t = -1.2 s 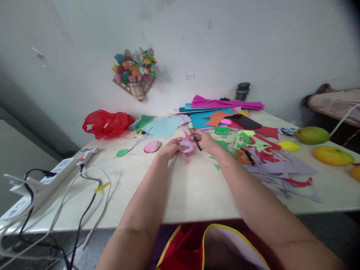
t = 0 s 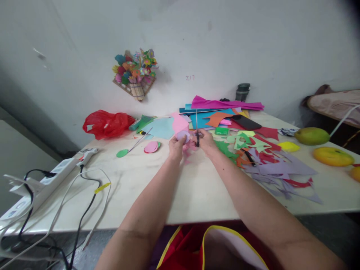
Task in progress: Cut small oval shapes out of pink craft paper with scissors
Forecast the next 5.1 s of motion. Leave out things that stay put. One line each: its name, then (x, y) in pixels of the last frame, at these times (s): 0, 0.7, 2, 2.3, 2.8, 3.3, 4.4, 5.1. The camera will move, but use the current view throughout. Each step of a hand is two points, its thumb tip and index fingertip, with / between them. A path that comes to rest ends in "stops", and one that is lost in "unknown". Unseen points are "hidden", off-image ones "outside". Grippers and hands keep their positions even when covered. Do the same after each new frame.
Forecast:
small lilac paper oval: (182, 137) (172, 135) (181, 136) (181, 136) (181, 136) stops
pink craft paper piece: (181, 124) (175, 125) (191, 128) (190, 129) (191, 128) (192, 129) (190, 133) (190, 133)
left hand: (188, 135)/(185, 135) (177, 133)/(175, 132) (185, 135)/(184, 134) stops

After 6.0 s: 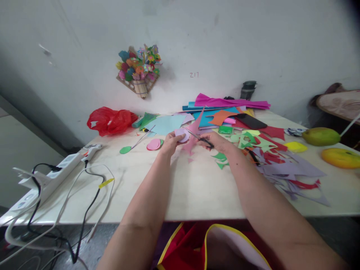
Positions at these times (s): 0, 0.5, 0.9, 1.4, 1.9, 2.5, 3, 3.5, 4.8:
small lilac paper oval: (182, 135) (182, 135) (183, 135) (183, 135) (183, 135) (182, 136) (181, 136) (181, 137) (191, 143)
left hand: (186, 135)/(185, 134) (187, 136)/(184, 136) (188, 137)/(185, 139) (189, 138)/(185, 138) (188, 138)/(185, 139) (187, 140)/(184, 140) (186, 141)/(182, 142) (185, 142)/(181, 142) (196, 146)/(194, 142)
right hand: (196, 144)/(196, 144) (196, 144)/(197, 144) (195, 144)/(199, 144) (195, 144)/(199, 145) (195, 144)/(199, 145) (195, 146)/(197, 145) (196, 146)/(197, 146) (197, 147)/(197, 147) (194, 140)/(193, 133)

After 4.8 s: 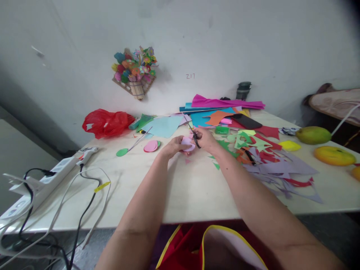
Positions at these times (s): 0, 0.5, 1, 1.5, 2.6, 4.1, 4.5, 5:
black-handled scissors: (193, 133) (198, 127) (201, 128) (197, 137) (195, 139) (192, 139) (192, 139) (195, 139)
small lilac paper oval: (188, 144) (187, 137) (186, 136) (183, 136) (182, 138) (179, 136) (179, 136) (181, 139)
pink craft paper piece: (189, 135) (194, 134) (210, 135) (208, 133) stops
left hand: (193, 147)/(191, 143) (191, 138)/(189, 137) (191, 134)/(188, 134) (187, 135)/(187, 135) (186, 137)/(185, 136) (183, 134)/(183, 133) (183, 134)/(182, 134) (184, 138)/(186, 136)
right hand: (190, 141)/(190, 134) (191, 133)/(195, 127) (193, 131)/(197, 129) (192, 139)/(196, 142) (192, 142)/(197, 146) (187, 145)/(191, 145) (188, 143)/(193, 144) (192, 142)/(197, 147)

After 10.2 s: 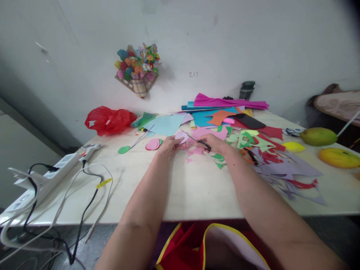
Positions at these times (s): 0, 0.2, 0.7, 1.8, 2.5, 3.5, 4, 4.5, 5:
black-handled scissors: (197, 140) (197, 140) (198, 141) (198, 132) (201, 130) (195, 137) stops
small lilac paper oval: (182, 137) (182, 137) (181, 138) (191, 142) (190, 136) (184, 135) stops
left hand: (185, 139)/(184, 139) (184, 139)/(184, 139) (182, 141)/(182, 141) (195, 144)/(193, 144) (194, 136)/(191, 137) (187, 134)/(186, 133) stops
right hand: (193, 147)/(198, 147) (194, 147)/(199, 148) (196, 146)/(197, 148) (194, 141)/(196, 134) (194, 134)/(198, 130) (192, 141)/(197, 145) stops

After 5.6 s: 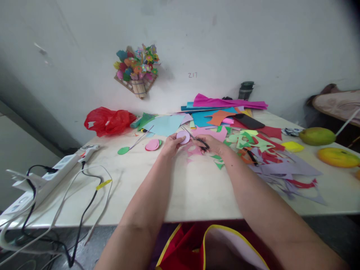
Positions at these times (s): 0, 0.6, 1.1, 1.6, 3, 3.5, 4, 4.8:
small lilac paper oval: (183, 137) (183, 138) (182, 138) (181, 140) (182, 142) (183, 143) stops
left hand: (186, 137)/(185, 136) (185, 138)/(186, 136) (185, 139)/(186, 136) (184, 140)/(184, 138) (184, 144)/(186, 142) (185, 144)/(187, 142) (185, 145)/(186, 142) (184, 148)/(186, 146)
right hand: (193, 143)/(195, 144) (192, 144)/(193, 143) (194, 144)/(194, 143) (194, 145)/(194, 143) (198, 147)/(198, 145) stops

